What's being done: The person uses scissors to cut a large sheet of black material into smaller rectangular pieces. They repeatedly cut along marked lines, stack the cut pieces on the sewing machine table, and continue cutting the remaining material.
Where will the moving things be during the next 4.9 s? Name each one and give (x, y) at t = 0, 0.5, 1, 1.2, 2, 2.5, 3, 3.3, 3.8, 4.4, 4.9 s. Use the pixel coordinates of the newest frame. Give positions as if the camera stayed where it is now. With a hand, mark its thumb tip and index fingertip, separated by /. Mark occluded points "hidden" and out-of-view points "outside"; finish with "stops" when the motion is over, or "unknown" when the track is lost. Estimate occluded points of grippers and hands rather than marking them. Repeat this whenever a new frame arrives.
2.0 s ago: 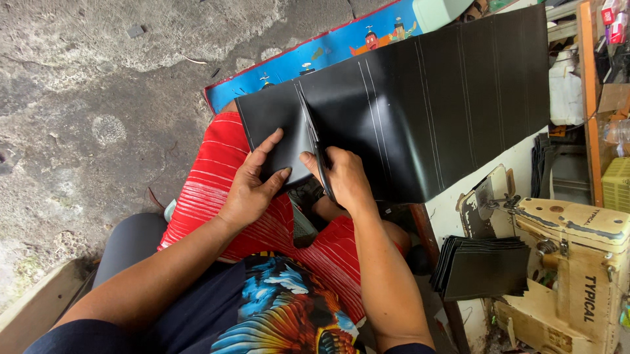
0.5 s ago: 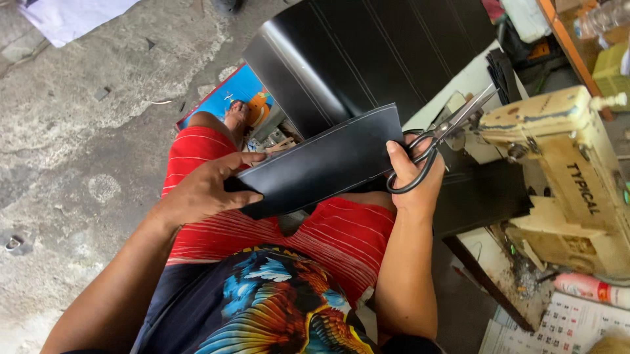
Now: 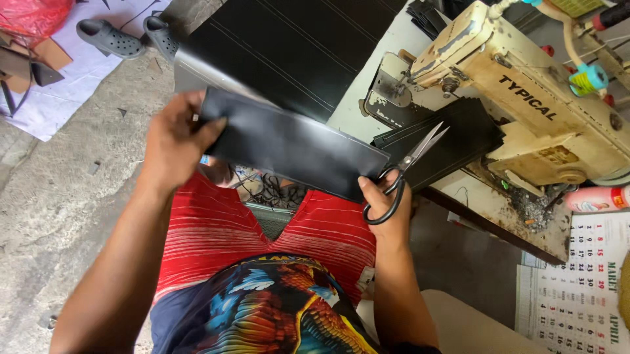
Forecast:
black-handled scissors: (403, 169) (343, 170) (347, 174) (348, 176) (347, 196) (436, 165) (488, 163) (515, 158) (578, 141) (370, 223) (324, 215)
large black sheet with marked lines: (290, 49) (290, 49) (290, 49) (290, 49) (290, 49) (290, 49) (290, 49) (290, 49) (290, 49) (290, 49) (273, 87)
black rectangular piece: (293, 146) (301, 106) (296, 117) (297, 127) (299, 152) (341, 195) (386, 173) (410, 165) (447, 148) (439, 146) (439, 146)
left hand: (222, 123)/(213, 102) (296, 145)/(296, 96) (288, 176)/(292, 149) (297, 178)/(300, 147) (303, 163)/(303, 133) (312, 223)/(339, 205) (319, 202)/(342, 193) (347, 186)/(366, 184) (412, 154)/(418, 146) (284, 165)/(282, 157) (261, 175)/(252, 156)
right hand: (361, 182)/(370, 177) (309, 169)/(312, 159) (324, 179)/(323, 175) (319, 180)/(318, 181) (325, 205)/(322, 210) (393, 164)/(400, 161) (450, 161)/(462, 156) (477, 155)/(492, 139) (564, 120)/(574, 133) (348, 235)/(355, 228) (313, 231)/(318, 225)

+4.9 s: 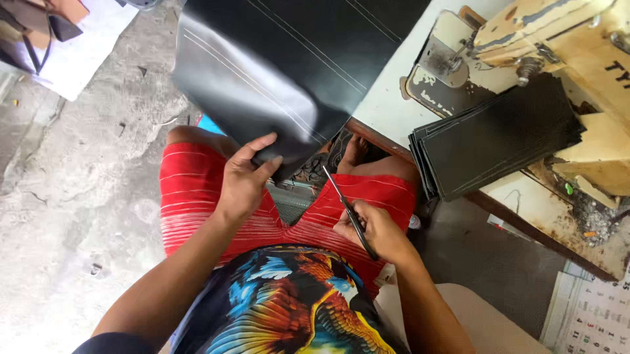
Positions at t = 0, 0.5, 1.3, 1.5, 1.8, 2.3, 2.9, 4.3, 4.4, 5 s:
black-handled scissors: (348, 210) (330, 200) (324, 195) (323, 195) (318, 190) (315, 187) (304, 181) (283, 164) (279, 164) (266, 156)
large black sheet with marked lines: (295, 64) (277, 82) (274, 83) (274, 82) (270, 76) (265, 76) (253, 72) (228, 61) (230, 61) (221, 57)
left hand: (280, 160)/(271, 138) (265, 199)/(258, 179) (264, 194)/(262, 175) (265, 193)/(263, 173) (266, 193)/(263, 174) (264, 196)/(261, 173) (267, 198)/(259, 169) (250, 188)/(229, 153) (240, 179)/(233, 154) (243, 182)/(220, 149)
right hand: (335, 228)/(341, 220) (314, 211)/(323, 206) (301, 213)/(328, 211) (301, 214)/(328, 214) (301, 208)/(323, 208) (300, 207)/(324, 209) (288, 196)/(314, 198) (275, 184)/(301, 188) (265, 187)/(293, 188) (255, 177)/(278, 179)

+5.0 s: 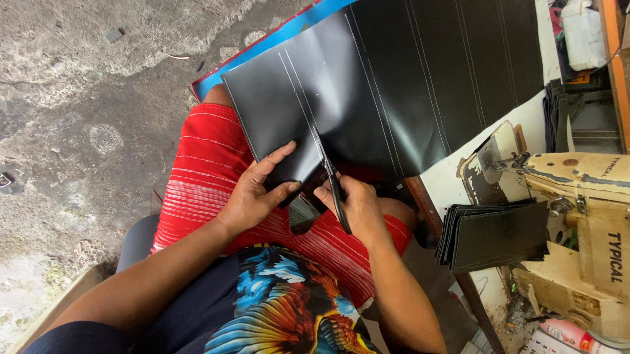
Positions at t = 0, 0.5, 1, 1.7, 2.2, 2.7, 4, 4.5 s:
black-handled scissors: (329, 172) (324, 165) (320, 160) (312, 144) (308, 136) (299, 122) (368, 115) outside
large black sheet with marked lines: (389, 90) (387, 92) (385, 89) (385, 85) (383, 84) (387, 81) (443, 77) (443, 77)
black rectangular piece: hidden hidden hidden hidden hidden hidden (305, 142) (547, 246)
left hand: (297, 186)/(293, 147) (291, 179)/(285, 139) (290, 180)/(281, 138) (286, 178)/(277, 135) (285, 178)/(275, 135) (283, 180)/(275, 139) (299, 207)/(306, 166) (458, 258)/(476, 261)
right hand: (313, 188)/(327, 196) (308, 176)/(327, 191) (304, 172)/(323, 191) (292, 151)/(319, 170) (289, 145)/(316, 165) (281, 132)/(309, 154) (328, 124)/(342, 135) (597, 276)/(609, 286)

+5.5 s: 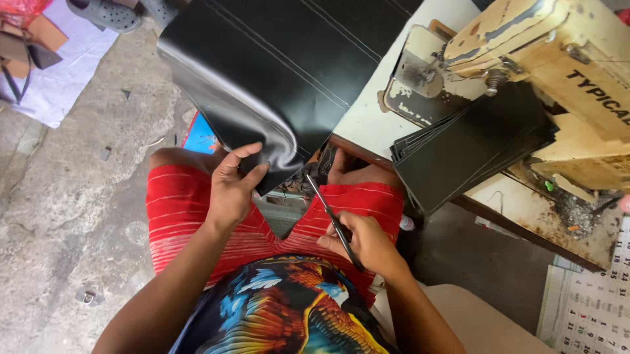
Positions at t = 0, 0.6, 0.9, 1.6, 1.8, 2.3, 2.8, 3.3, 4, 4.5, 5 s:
black-handled scissors: (334, 220) (309, 203) (305, 201) (309, 203) (308, 203) (302, 204) (295, 201) (285, 200) (275, 196) (270, 196) (263, 192)
large black sheet with marked lines: (281, 69) (252, 99) (253, 99) (256, 98) (251, 99) (246, 99) (242, 100) (237, 100) (227, 97) (219, 102) (218, 101)
left hand: (267, 165)/(259, 148) (251, 204)/(237, 178) (250, 203)/(241, 180) (249, 204)/(241, 180) (249, 204)/(243, 179) (241, 201)/(237, 178) (245, 206)/(240, 184) (238, 202)/(237, 183) (233, 204)/(226, 179) (229, 204)/(221, 181) (228, 203)/(210, 172)
right hand: (319, 241)/(328, 234) (295, 220)/(307, 217) (290, 218)/(307, 218) (295, 226)/(318, 224) (293, 223)/(320, 224) (289, 219)/(310, 225) (280, 215)/(303, 218) (267, 218)/(295, 220) (256, 207)/(280, 214) (253, 213)/(283, 216) (241, 205)/(272, 206)

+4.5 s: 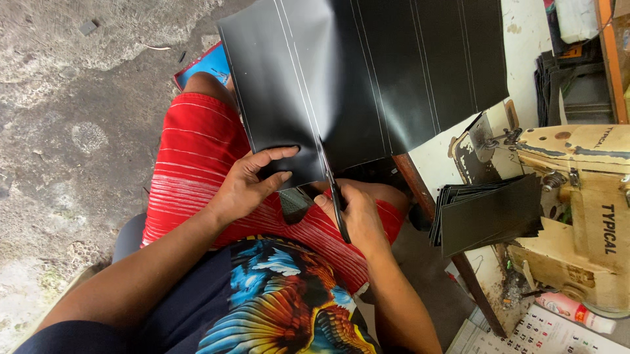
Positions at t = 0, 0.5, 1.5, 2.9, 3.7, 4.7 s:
black-handled scissors: (333, 187) (328, 180) (322, 166) (311, 145) (303, 131) (293, 111)
large black sheet with marked lines: (364, 84) (363, 82) (364, 75) (364, 69) (360, 64) (362, 62)
left hand: (290, 177)/(295, 151) (289, 175)/(288, 137) (284, 167)/(278, 127) (274, 150)/(265, 108) (270, 144)/(254, 101) (265, 144)/(250, 102)
right hand: (312, 196)/(332, 210) (305, 184)/(326, 196) (305, 176)/(320, 189) (296, 150)/(314, 169) (283, 138)/(307, 158) (274, 123)/(304, 147)

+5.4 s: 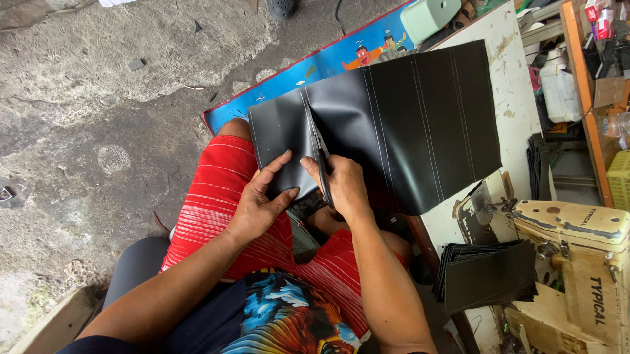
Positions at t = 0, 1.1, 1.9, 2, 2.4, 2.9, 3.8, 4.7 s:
black-handled scissors: (321, 155) (435, 207) outside outside (399, 280) (377, 268) (377, 255) (374, 254)
large black sheet with marked lines: (389, 130) (426, 133) (426, 133) (426, 133) (427, 142) (422, 170) (415, 169) (428, 161)
black rectangular piece: hidden (354, 202) (498, 281) stops
left hand: (296, 192)/(288, 156) (329, 254)/(351, 232) (461, 298)/(471, 288) (414, 263)/(407, 251) (367, 202)/(362, 195) (344, 225)/(344, 194) (338, 225)/(342, 201) (336, 225)/(344, 203)
right hand: (302, 157)/(323, 183) (393, 187)/(403, 189) (524, 344)/(521, 352) (489, 339)/(483, 345) (381, 285)/(386, 286) (364, 279)/(366, 276) (363, 264)/(372, 273) (360, 263)/(373, 276)

